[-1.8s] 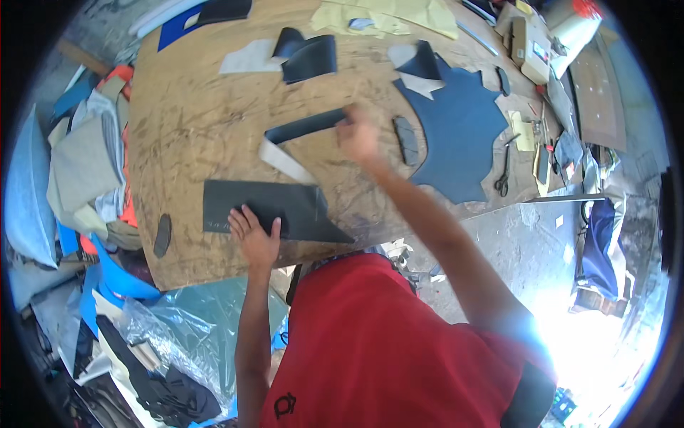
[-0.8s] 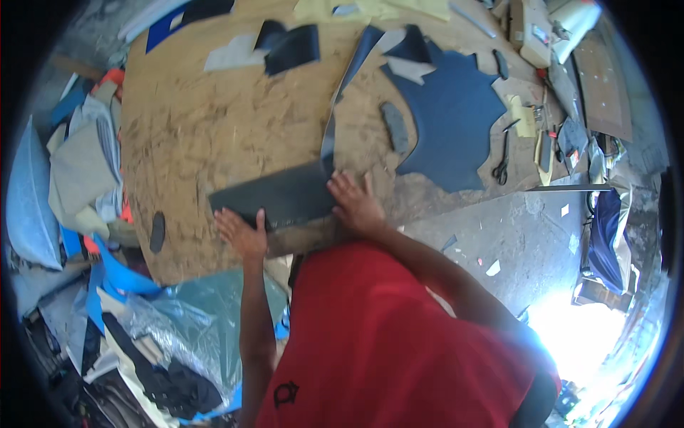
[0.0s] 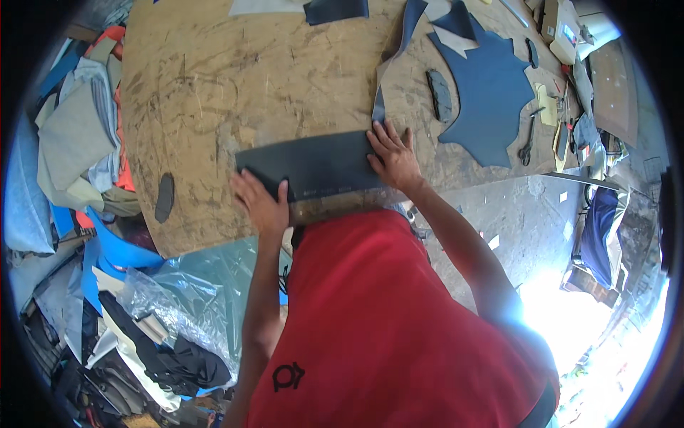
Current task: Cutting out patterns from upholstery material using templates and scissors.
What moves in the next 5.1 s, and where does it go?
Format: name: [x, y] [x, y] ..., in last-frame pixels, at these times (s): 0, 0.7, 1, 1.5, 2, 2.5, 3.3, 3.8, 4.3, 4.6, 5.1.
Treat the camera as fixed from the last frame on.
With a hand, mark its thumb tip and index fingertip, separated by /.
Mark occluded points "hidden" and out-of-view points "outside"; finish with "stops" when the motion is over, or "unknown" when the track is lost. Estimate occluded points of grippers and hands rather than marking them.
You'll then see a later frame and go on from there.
black vinyl sheet with long thin tail: [310, 165] [304, 193] [303, 190] [291, 166] stops
grey crescent template: outside outside [379, 14] [348, 142] [343, 155] [347, 156] hidden hidden [339, 155] stops
left hand: [283, 185]/[245, 173] [257, 207]/[239, 206] [254, 213]/[234, 212] [315, 167]/[306, 144] [320, 163]/[317, 167] [364, 191]/[361, 165] unknown
right hand: [373, 158]/[372, 133] outside outside [351, 127]/[360, 125] [364, 155]/[369, 158] [390, 172]/[389, 166] [385, 177]/[372, 161] stops

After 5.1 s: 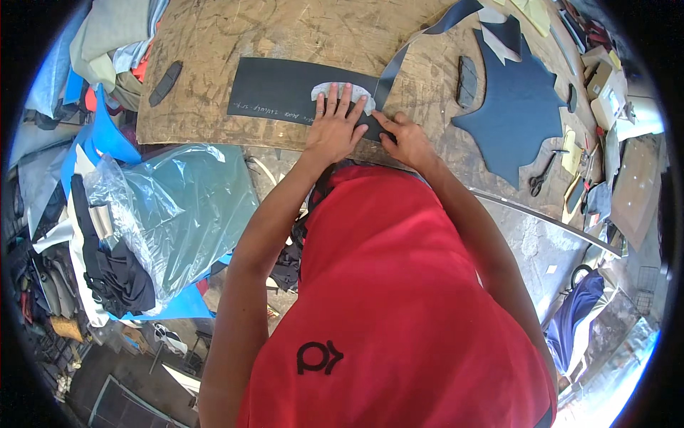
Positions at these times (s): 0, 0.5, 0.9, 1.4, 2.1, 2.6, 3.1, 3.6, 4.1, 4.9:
black-handled scissors: [544, 174] [544, 174] [544, 174] [544, 182] [498, 186] [335, 169] [338, 152] [337, 153] [344, 149] [364, 148]
left hand: [363, 125]/[364, 95] [359, 127]/[364, 99] [353, 133]/[361, 102] [356, 133]/[363, 102] [342, 133]/[360, 107] [341, 123]/[363, 104] [342, 125]/[364, 105] stops
right hand: [386, 137]/[375, 114] [384, 137]/[374, 115] [377, 138]/[370, 114] [531, 193]/[531, 191] [492, 219]/[493, 205] [301, 199]/[326, 181] [302, 179]/[332, 165] [301, 179]/[331, 166] [314, 174]/[340, 164] [346, 182]/[365, 161]

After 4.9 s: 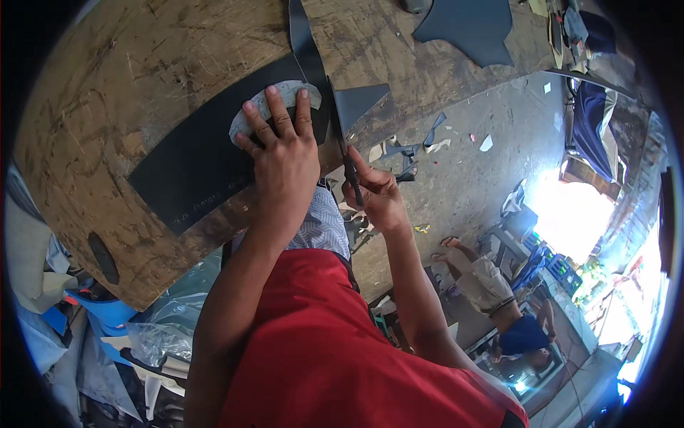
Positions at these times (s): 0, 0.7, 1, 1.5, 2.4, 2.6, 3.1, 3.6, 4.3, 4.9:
black-handled scissors: [345, 153] [371, 128] [368, 115] [367, 85] [344, 51] [337, 48] [314, 45] [292, 41] [257, 45] [222, 53]
left hand: [298, 140]/[300, 95] [319, 140]/[299, 94] [323, 136]/[297, 95] [329, 135]/[297, 94] unknown
right hand: [350, 194]/[349, 153] [400, 167]/[380, 134] [399, 149]/[375, 117] [413, 110]/[379, 88] [405, 55]/[357, 49] [395, 46]/[345, 43] [370, 33]/[321, 42] [344, 21]/[293, 35] [302, 2]/[258, 35] outside/[220, 42]

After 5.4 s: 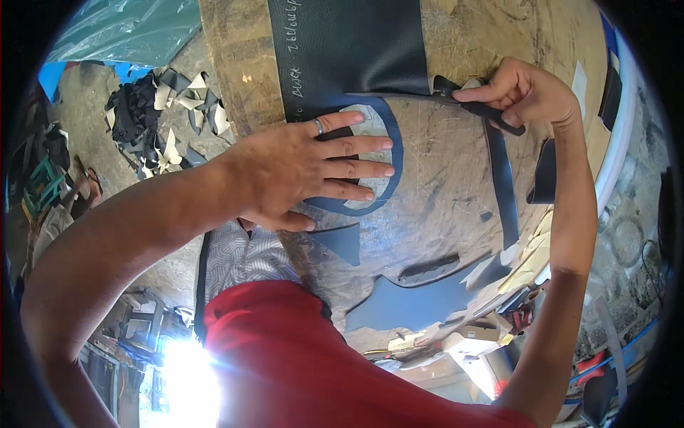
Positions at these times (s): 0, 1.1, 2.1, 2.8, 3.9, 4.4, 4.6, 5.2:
grey crescent template: [374, 150] [374, 150] [374, 150] [368, 182] [360, 149] stops
black-handled scissors: [449, 101] [398, 82] [350, 302] [291, 253] [277, 226] [291, 228] [304, 238] [330, 219]
rounded black vinyl piece: hidden [359, 161] [359, 161] [341, 161] [339, 151] stops
right hand: [510, 125]/[461, 103] [470, 91]/[409, 74] [354, 330]/[354, 298] [286, 294]/[295, 257] [255, 270]/[278, 238] [275, 268]/[294, 238] [300, 277]/[310, 244] [335, 262]/[331, 220]

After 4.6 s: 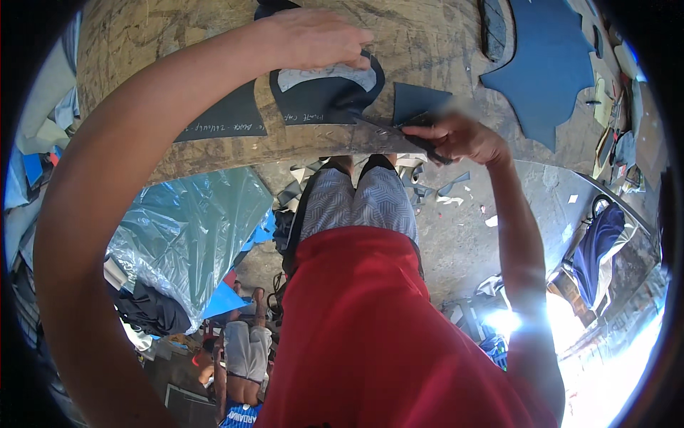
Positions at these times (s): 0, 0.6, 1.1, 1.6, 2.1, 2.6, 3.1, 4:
grey crescent template: [327, 74] [327, 74] [327, 74] [327, 74] [352, 74] [327, 61] [325, 63] [350, 58]
black-handled scissors: [402, 135] [385, 108] [371, 102] [350, 104] [436, 154] [435, 93] [433, 87] [499, 81]
rounded black vinyl piece: [326, 90] [326, 90] [326, 90] [326, 90] [329, 89] [327, 78] [326, 83] [353, 78]
left hand: [357, 68]/[345, 49] [358, 68]/[346, 53] [345, 66]/[339, 57] [332, 65]/[336, 63] [347, 67]/[336, 56] [334, 92]/[343, 66] [342, 101]/[343, 69] [345, 83]/[330, 59]
right hand: [441, 155]/[408, 132] [431, 117]/[387, 107] [417, 103]/[370, 101] [398, 100]/[352, 101] [467, 177]/[440, 150] [466, 121]/[440, 94] [466, 110]/[437, 88] [465, 128]/[510, 89]

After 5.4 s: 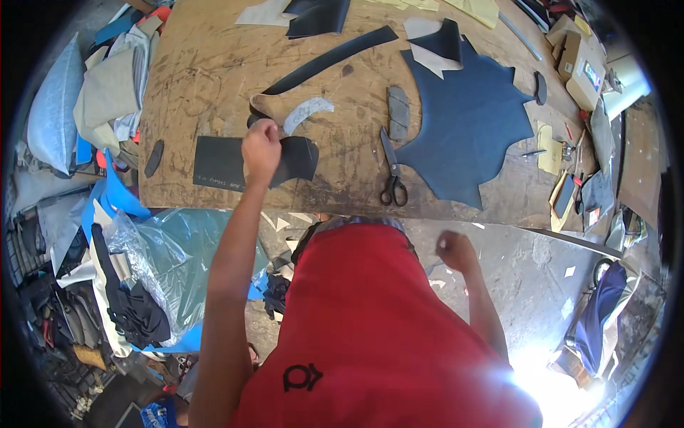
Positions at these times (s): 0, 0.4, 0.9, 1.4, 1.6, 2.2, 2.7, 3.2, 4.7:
black vinyl sheet with long thin tail: [221, 163] [221, 163] [221, 163] [221, 163] [221, 163] [221, 163] [221, 163] [221, 163] [237, 155]
grey crescent template: [306, 109] [306, 109] [311, 108] [335, 111] [413, 119] [567, 179] [567, 190] hidden hidden
smartphone: [563, 196] [563, 196] [563, 196] [563, 196] [564, 196] [565, 193] [583, 200] [572, 193] [514, 193]
left hand: [275, 129]/[275, 124] [292, 163]/[282, 152] [293, 121]/[287, 111] [332, 109]/[335, 110] [404, 114]/[406, 113] [570, 182]/[572, 178] [528, 195]/[522, 188] [344, 172]/[343, 170] [240, 177]/[214, 163]
right hand: [441, 248]/[441, 247] [433, 269]/[439, 267] [430, 235]/[430, 229] [528, 227]/[535, 229] [557, 205]/[566, 215] [557, 197]/[571, 211] [573, 199]/[581, 219] [559, 190]/[578, 206] [315, 162]/[325, 157]

